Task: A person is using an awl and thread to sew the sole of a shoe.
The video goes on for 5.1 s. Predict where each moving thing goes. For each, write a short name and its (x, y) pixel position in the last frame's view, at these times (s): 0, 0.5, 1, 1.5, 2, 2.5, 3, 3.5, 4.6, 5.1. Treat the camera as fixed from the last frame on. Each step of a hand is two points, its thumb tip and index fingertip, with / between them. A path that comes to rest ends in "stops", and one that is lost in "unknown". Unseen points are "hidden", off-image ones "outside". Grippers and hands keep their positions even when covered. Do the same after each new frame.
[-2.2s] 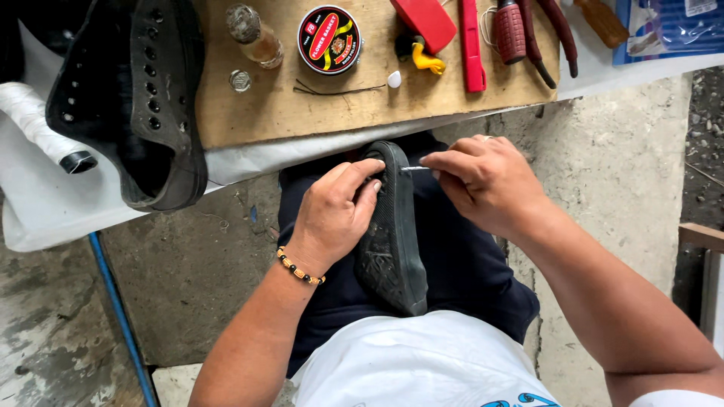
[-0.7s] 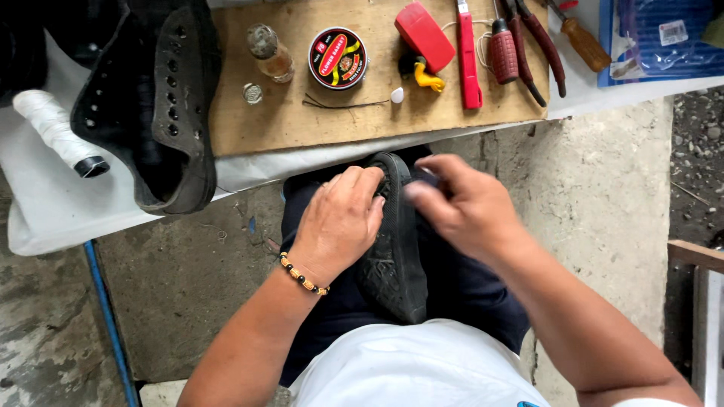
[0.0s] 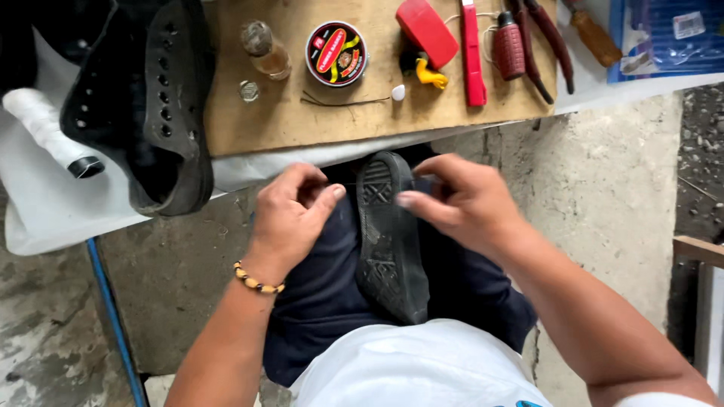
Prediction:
sewing awl: (454, 189) (469, 197) (454, 209) (449, 202) (433, 195) (428, 193) (439, 192) (452, 198) (440, 191) (438, 191)
left hand: (340, 189)/(323, 182) (391, 212)/(370, 155) (392, 209)/(387, 149) (393, 208)/(389, 148) (395, 208)/(391, 148) (392, 208)/(391, 148) (396, 207)/(381, 140) (348, 199)/(355, 183) (380, 205)/(391, 184) (406, 220)/(394, 159)
right hand: (404, 198)/(416, 175) (477, 204)/(460, 187) (460, 217)/(439, 192) (468, 217)/(437, 195) (455, 203)/(422, 189) (446, 202)/(415, 189) (439, 201)/(420, 174) (468, 186)/(479, 145) (406, 197)/(432, 193) (409, 209)/(440, 202)

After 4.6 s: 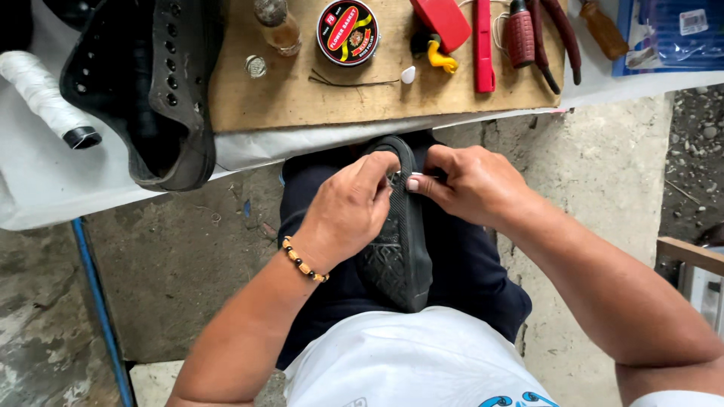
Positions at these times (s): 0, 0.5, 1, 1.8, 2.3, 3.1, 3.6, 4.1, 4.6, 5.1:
sewing awl: (443, 177) (441, 177) (483, 180) (431, 181) (433, 177) (437, 182) (434, 182) (440, 202) (453, 192) (454, 185)
left hand: (384, 188)/(396, 167) (409, 204)/(399, 143) (411, 198)/(403, 137) (363, 163)/(341, 182) (392, 192)/(393, 180) (372, 185)/(359, 184) (388, 188)/(376, 173) (385, 187)/(351, 158) (377, 172)/(383, 162) (379, 184)/(373, 184)
right hand: (410, 181)/(435, 180) (412, 195)/(442, 190) (483, 159)/(487, 185) (401, 204)/(427, 197) (401, 201)/(427, 194) (400, 203)/(424, 153) (397, 204)/(417, 160) (417, 218)/(426, 183) (424, 190)/(419, 170) (425, 185)/(423, 173)

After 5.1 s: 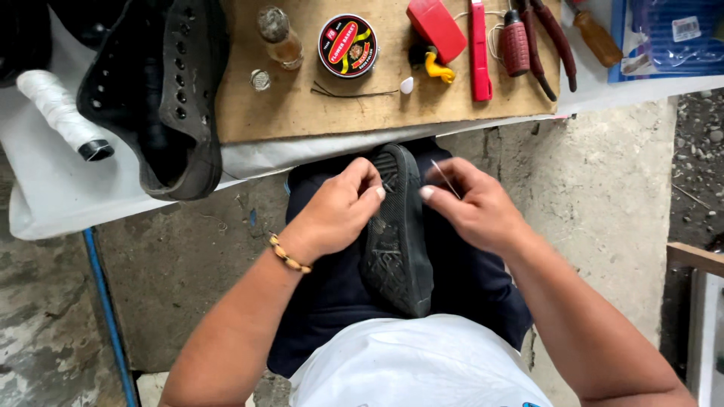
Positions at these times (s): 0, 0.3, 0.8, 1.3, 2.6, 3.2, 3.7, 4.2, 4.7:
sewing awl: (455, 191) (429, 184) (428, 185) (428, 184) (429, 183) (427, 184) (430, 185) (430, 185) (437, 185)
thin black stitching thread: hidden hidden (366, 166) hidden hidden (354, 160) (351, 160) (347, 160) (344, 160)
left hand: (381, 191)/(375, 191) (390, 181)/(365, 190) (358, 165)/(335, 178) (363, 146)/(350, 150) (379, 169)/(356, 183) (333, 154)/(307, 171) (386, 178)/(372, 162) (365, 171)/(339, 181) (310, 157)/(293, 169)
right hand: (426, 192)/(424, 180) (398, 205)/(413, 156) (398, 206)/(411, 154) (395, 205)/(409, 153) (397, 204)/(411, 153) (399, 206)/(411, 153) (396, 205)/(410, 154) (400, 206)/(411, 153) (404, 206)/(411, 155)

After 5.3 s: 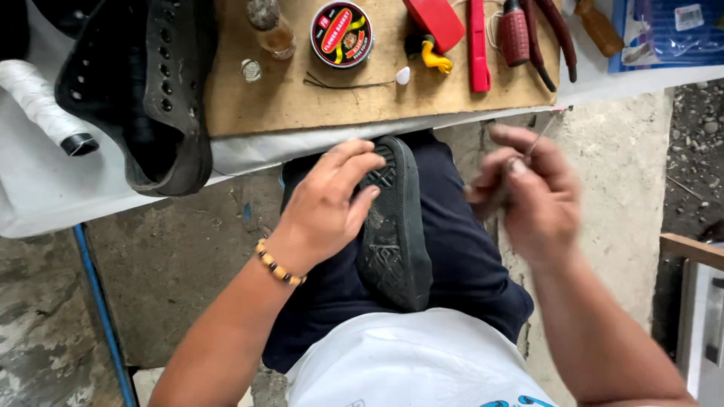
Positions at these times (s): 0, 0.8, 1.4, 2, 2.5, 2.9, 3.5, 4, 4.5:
sewing awl: (515, 172) (459, 194) (452, 181) (438, 180) stops
thin black stitching thread: hidden hidden hidden hidden hidden (371, 187) (321, 170) (315, 183) (343, 182)
left hand: (377, 188)/(384, 161) (394, 194)/(387, 137) (396, 194)/(384, 140) (396, 195)/(386, 139) (340, 194)/(339, 160) (361, 200)/(377, 194) (279, 171)/(281, 171) (281, 200)/(276, 187) (337, 189)/(338, 202)
right hand: (513, 161)/(502, 128) (462, 203)/(443, 179) (466, 189)/(436, 172) (448, 187)/(422, 174) (439, 185)/(431, 171) (413, 187)/(433, 180) (409, 186)/(424, 178) stops

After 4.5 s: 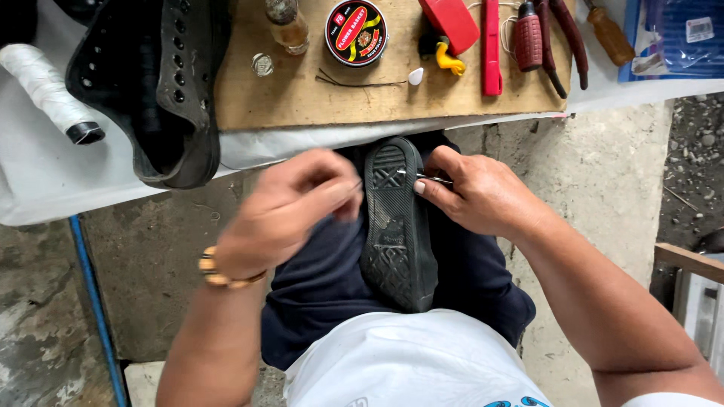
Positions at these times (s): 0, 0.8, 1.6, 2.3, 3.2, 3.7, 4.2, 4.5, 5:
sewing awl: (445, 181) (446, 181) (464, 180) (462, 200) (442, 176) (440, 174) (510, 193) (485, 179) (442, 176)
thin black stitching thread: (352, 179) (395, 179) (414, 176) (430, 174) hidden hidden hidden hidden (349, 150)
left hand: (350, 185)/(350, 198) (378, 189)/(391, 179) (388, 180)/(401, 169) (420, 205)/(413, 143) (372, 161)/(352, 177) (333, 157)/(313, 116) (424, 201)/(414, 143) (408, 193)/(383, 163) (303, 136)/(291, 159)
right hand: (419, 188)/(432, 176) (416, 185)/(426, 176) (422, 187)/(466, 187) (449, 172)/(442, 180) (404, 195)/(436, 187) (408, 202)/(433, 186) (512, 155)/(509, 187) (444, 174)/(451, 180) (405, 195)/(439, 195)

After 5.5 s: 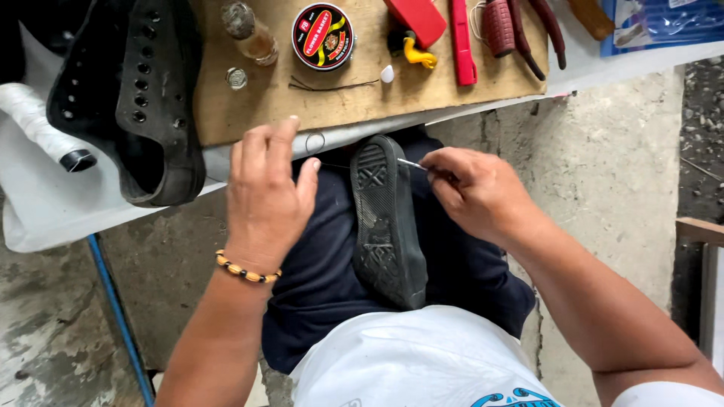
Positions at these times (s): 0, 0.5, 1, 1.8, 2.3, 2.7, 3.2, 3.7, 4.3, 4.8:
sewing awl: (441, 173) (448, 172) (568, 160) (459, 191) (419, 170) (422, 173) (473, 180) (447, 197) (450, 196) (447, 183)
thin black stitching thread: (316, 144) (316, 143) hidden hidden (283, 156) (356, 169) hidden hidden hidden hidden
left hand: (313, 163)/(296, 120) (365, 182)/(372, 159) (359, 181)/(357, 173) (370, 189)/(374, 173) (350, 179)/(318, 178) (339, 169)/(317, 174) (368, 211)/(347, 156) (388, 195)/(371, 136) (388, 196)/(378, 135) (392, 195)/(381, 136)
right hand: (431, 179)/(422, 168) (445, 175)/(437, 171) (608, 141)/(582, 102) (452, 161)/(433, 172) (383, 189)/(420, 184) (390, 188)/(422, 183) (476, 163)/(467, 139) (456, 207)/(435, 181) (456, 207)/(435, 186) (460, 194)/(431, 178)

